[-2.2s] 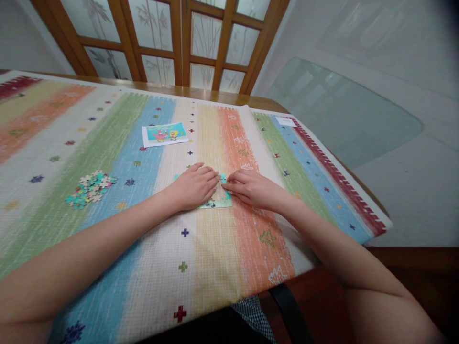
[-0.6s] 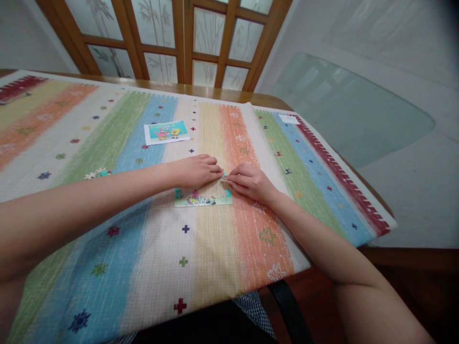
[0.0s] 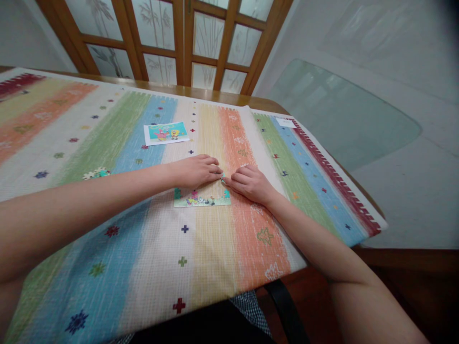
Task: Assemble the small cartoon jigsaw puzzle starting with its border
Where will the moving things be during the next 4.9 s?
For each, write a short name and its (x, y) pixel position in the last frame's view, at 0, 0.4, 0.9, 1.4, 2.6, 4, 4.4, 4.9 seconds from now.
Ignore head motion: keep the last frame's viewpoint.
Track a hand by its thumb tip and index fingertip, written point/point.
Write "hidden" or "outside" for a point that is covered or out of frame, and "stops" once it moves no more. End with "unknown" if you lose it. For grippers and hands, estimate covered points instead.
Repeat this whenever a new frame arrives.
left hand: (212, 181)/(223, 182) (211, 181)/(223, 182) (185, 140)/(205, 138) (164, 179)/(179, 172) (164, 177)/(174, 170) (167, 190)/(175, 195) (167, 197)/(173, 205) (168, 197)/(174, 206)
right hand: (228, 185)/(224, 184) (226, 188)/(222, 183) (229, 181)/(222, 180) (231, 177)/(230, 174) (253, 158)/(255, 160) stops

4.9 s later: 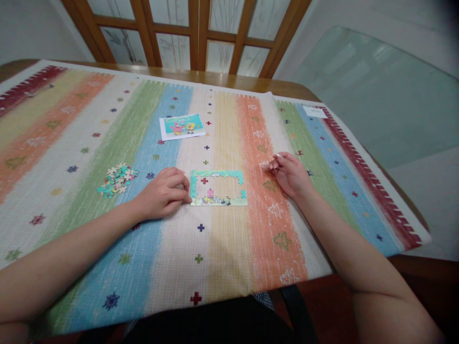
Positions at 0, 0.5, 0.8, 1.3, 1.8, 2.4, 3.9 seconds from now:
pile of loose jigsaw pieces: (118, 180) (118, 180) (118, 180) (118, 180) (118, 180) (137, 175) (150, 165)
left hand: (185, 197)/(191, 205) (192, 257)/(189, 259) (194, 269)/(189, 266) (197, 282)/(196, 278) (203, 282)/(206, 273) (139, 187)/(142, 167) (144, 156)/(147, 153)
right hand: (276, 158)/(277, 160) (309, 149)/(303, 162) (343, 146)/(334, 165) (424, 155)/(393, 166) (271, 167)/(266, 156) (272, 166)/(269, 157) (274, 166)/(270, 157)

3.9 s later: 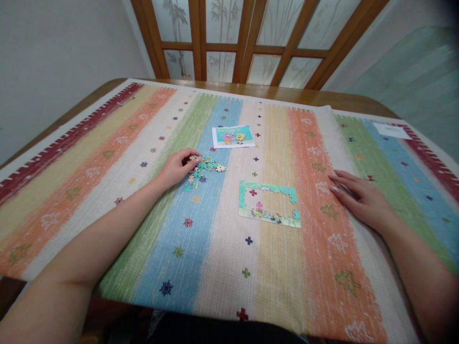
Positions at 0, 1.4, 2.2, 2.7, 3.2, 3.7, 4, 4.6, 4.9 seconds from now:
small teal jigsaw piece: (188, 187) (188, 187) (188, 187) (188, 187) (188, 189) hidden hidden hidden (272, 206)
left hand: (200, 161)/(200, 158) (181, 160)/(186, 157) (184, 173)/(188, 167) (188, 172)/(191, 168) (188, 195)/(188, 185) (183, 192)/(186, 190) (202, 193)/(213, 192) (260, 211)/(271, 213) (258, 213)/(270, 215)
right hand: (334, 190)/(328, 178) (334, 190)/(328, 179) (334, 191)/(328, 179) (334, 191)/(328, 179) (334, 190)/(328, 179) (332, 189)/(327, 178) (343, 183)/(334, 174) (287, 206)/(286, 218) (275, 207)/(279, 216)

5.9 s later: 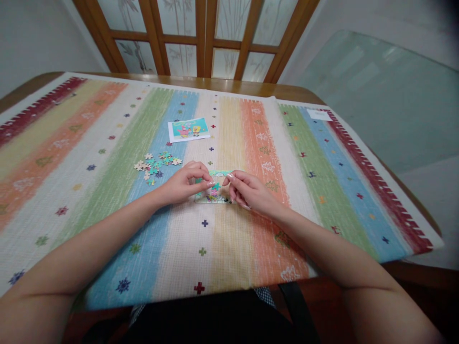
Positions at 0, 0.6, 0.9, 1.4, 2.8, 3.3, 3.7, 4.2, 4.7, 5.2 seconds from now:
small teal jigsaw piece: (216, 186) (192, 194) (198, 190) (198, 191) hidden hidden (198, 189) stops
left hand: (214, 184)/(211, 188) (189, 195)/(190, 197) (193, 205)/(197, 205) (196, 200)/(198, 201) (196, 199)/(198, 201) (196, 199)/(198, 202) (195, 199)/(196, 201) (197, 189)/(195, 191) stops
right hand: (227, 177)/(224, 187) (212, 193)/(208, 194) (205, 193)/(200, 191) (203, 193)/(200, 192) (203, 191)/(199, 191) (197, 191)/(198, 192) (208, 182)/(208, 185) (217, 199)/(208, 198) (210, 208)/(206, 207) (209, 208)/(205, 208)

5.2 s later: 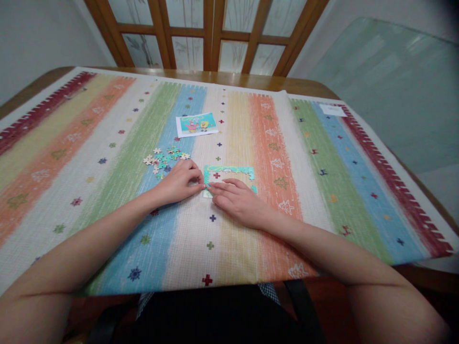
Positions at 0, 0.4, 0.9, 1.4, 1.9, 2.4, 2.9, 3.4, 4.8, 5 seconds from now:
left hand: (206, 187)/(201, 185) (204, 183)/(204, 182) (205, 185)/(205, 182) (204, 186)/(204, 183) (205, 186)/(203, 183) (204, 181)/(205, 180) (241, 206)/(249, 190) (248, 207)/(255, 189) stops
right hand: (217, 203)/(213, 204) (217, 202)/(212, 200) (219, 203)/(212, 203) (218, 206)/(214, 205) (217, 205)/(213, 204) (247, 166)/(247, 170) (257, 177)/(255, 176) (257, 178)/(254, 180) (253, 183)/(253, 181) (250, 184)/(253, 182)

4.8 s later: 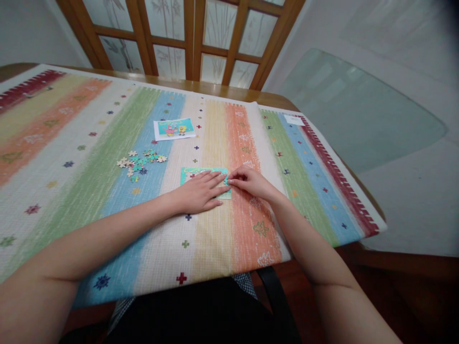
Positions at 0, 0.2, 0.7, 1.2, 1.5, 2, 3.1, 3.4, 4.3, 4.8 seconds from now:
left hand: (223, 204)/(229, 188) (222, 204)/(229, 188) (222, 205)/(230, 189) (213, 204)/(220, 185) (193, 223)/(204, 200) (168, 245)/(178, 218) (222, 180)/(227, 169) (221, 182)/(227, 173) stops
right hand: (227, 182)/(228, 181) (224, 183)/(228, 182) (228, 178)/(228, 177) (224, 177)/(228, 181) (224, 177)/(228, 181) (224, 177)/(227, 180) (230, 184)/(229, 182) (229, 184)/(229, 182) (230, 185)/(227, 184) (233, 191)/(229, 190)

